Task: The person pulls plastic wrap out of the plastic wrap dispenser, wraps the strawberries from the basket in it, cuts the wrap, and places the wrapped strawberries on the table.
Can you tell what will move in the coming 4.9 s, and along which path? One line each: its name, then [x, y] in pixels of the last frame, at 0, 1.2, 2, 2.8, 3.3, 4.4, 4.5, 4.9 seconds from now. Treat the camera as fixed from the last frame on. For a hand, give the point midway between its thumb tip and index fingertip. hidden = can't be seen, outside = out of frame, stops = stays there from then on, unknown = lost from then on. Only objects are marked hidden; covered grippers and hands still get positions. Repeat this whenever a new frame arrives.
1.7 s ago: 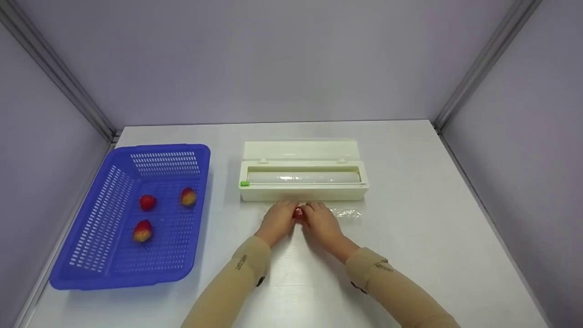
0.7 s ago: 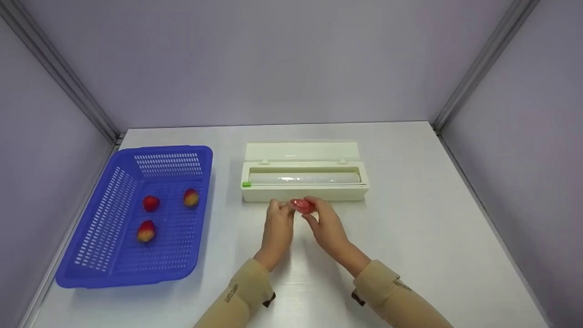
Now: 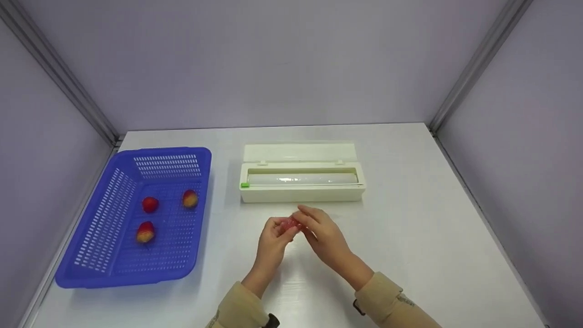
red-yellow strawberry in plastic wrap: [291, 224] [294, 231] [304, 238] [379, 229] [391, 211] [390, 204] stops
left hand: [295, 220] [295, 233] [299, 230] [375, 230] [392, 217] [381, 213] [379, 214] [346, 216]
right hand: [298, 218] [297, 220] [306, 228] [383, 219] [393, 206] [393, 195] [396, 194] [377, 190]

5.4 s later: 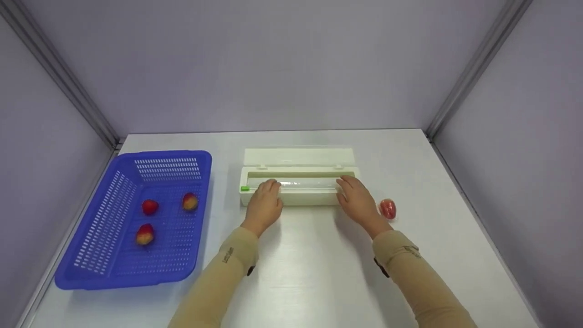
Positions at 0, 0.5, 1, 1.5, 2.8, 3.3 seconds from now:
clear plastic wrap sheet: hidden [304, 184] [305, 182] [303, 180] [307, 166] [307, 160]
left hand: [282, 190] [274, 181] [274, 178] [268, 173] [265, 153] [263, 142]
right hand: [338, 185] [335, 179] [338, 176] [340, 173] [352, 155] [355, 145]

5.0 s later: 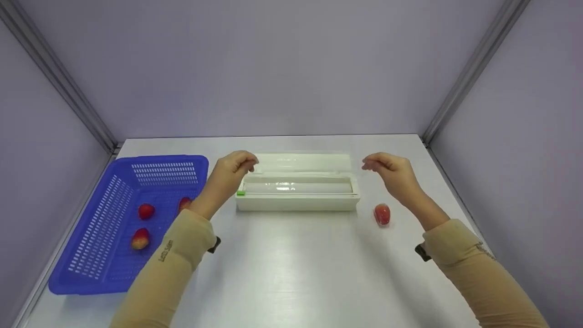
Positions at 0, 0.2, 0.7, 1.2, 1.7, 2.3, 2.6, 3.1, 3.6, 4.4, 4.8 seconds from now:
clear plastic wrap sheet: hidden [306, 188] [303, 216] [300, 228] [300, 232] stops

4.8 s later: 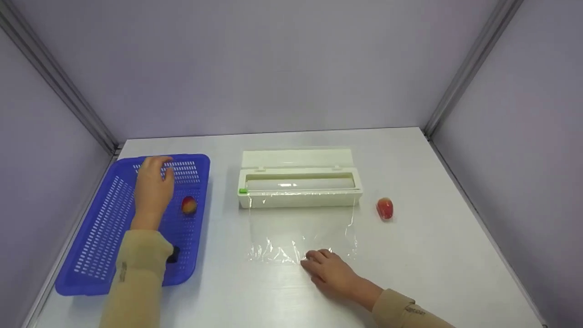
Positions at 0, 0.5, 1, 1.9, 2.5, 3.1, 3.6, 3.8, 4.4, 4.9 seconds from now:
red-yellow strawberry: [189, 205] [191, 204] [182, 207] [206, 169] [284, 206] [306, 245] [305, 247] [305, 247] [306, 246] [305, 242]
left hand: [176, 165] [197, 199] [188, 205] [215, 172] [290, 207] [312, 241] [309, 244] [309, 245] [308, 250] [310, 241]
right hand: [306, 266] [307, 267] [307, 267] [308, 270] [307, 272] [310, 278] [331, 260] [333, 258] [331, 244] [332, 243]

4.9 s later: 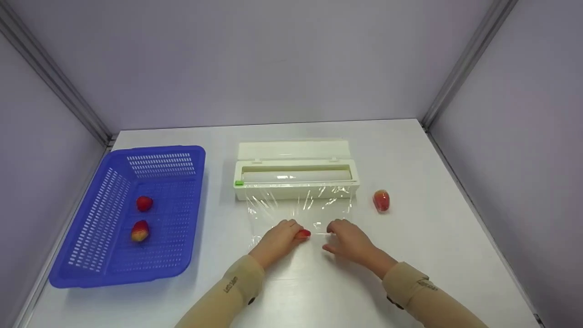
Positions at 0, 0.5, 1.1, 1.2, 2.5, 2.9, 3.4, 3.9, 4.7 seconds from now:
red-yellow strawberry: [302, 234] [300, 231] [301, 228] [300, 228] [294, 222] [294, 220] [294, 218] [294, 219] [296, 213]
clear plastic wrap sheet: [300, 212] [301, 210] [301, 210] [301, 210] [300, 206] [301, 206] [299, 205] [298, 206] [298, 201]
left hand: [306, 233] [304, 227] [303, 221] [303, 220] [294, 211] [271, 223] [255, 220] [249, 214] [280, 206]
right hand: [328, 234] [349, 225] [352, 223] [351, 223] [301, 222] [297, 220] stops

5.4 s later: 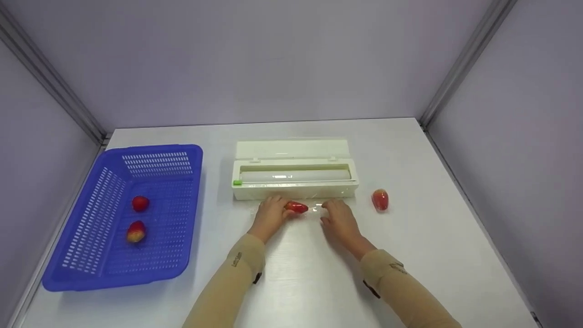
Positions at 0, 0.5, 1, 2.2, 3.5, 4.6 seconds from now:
left hand: [294, 205] [293, 203] [294, 202] [256, 207] [244, 177] [240, 176]
right hand: [323, 210] [345, 203] [339, 201] unknown

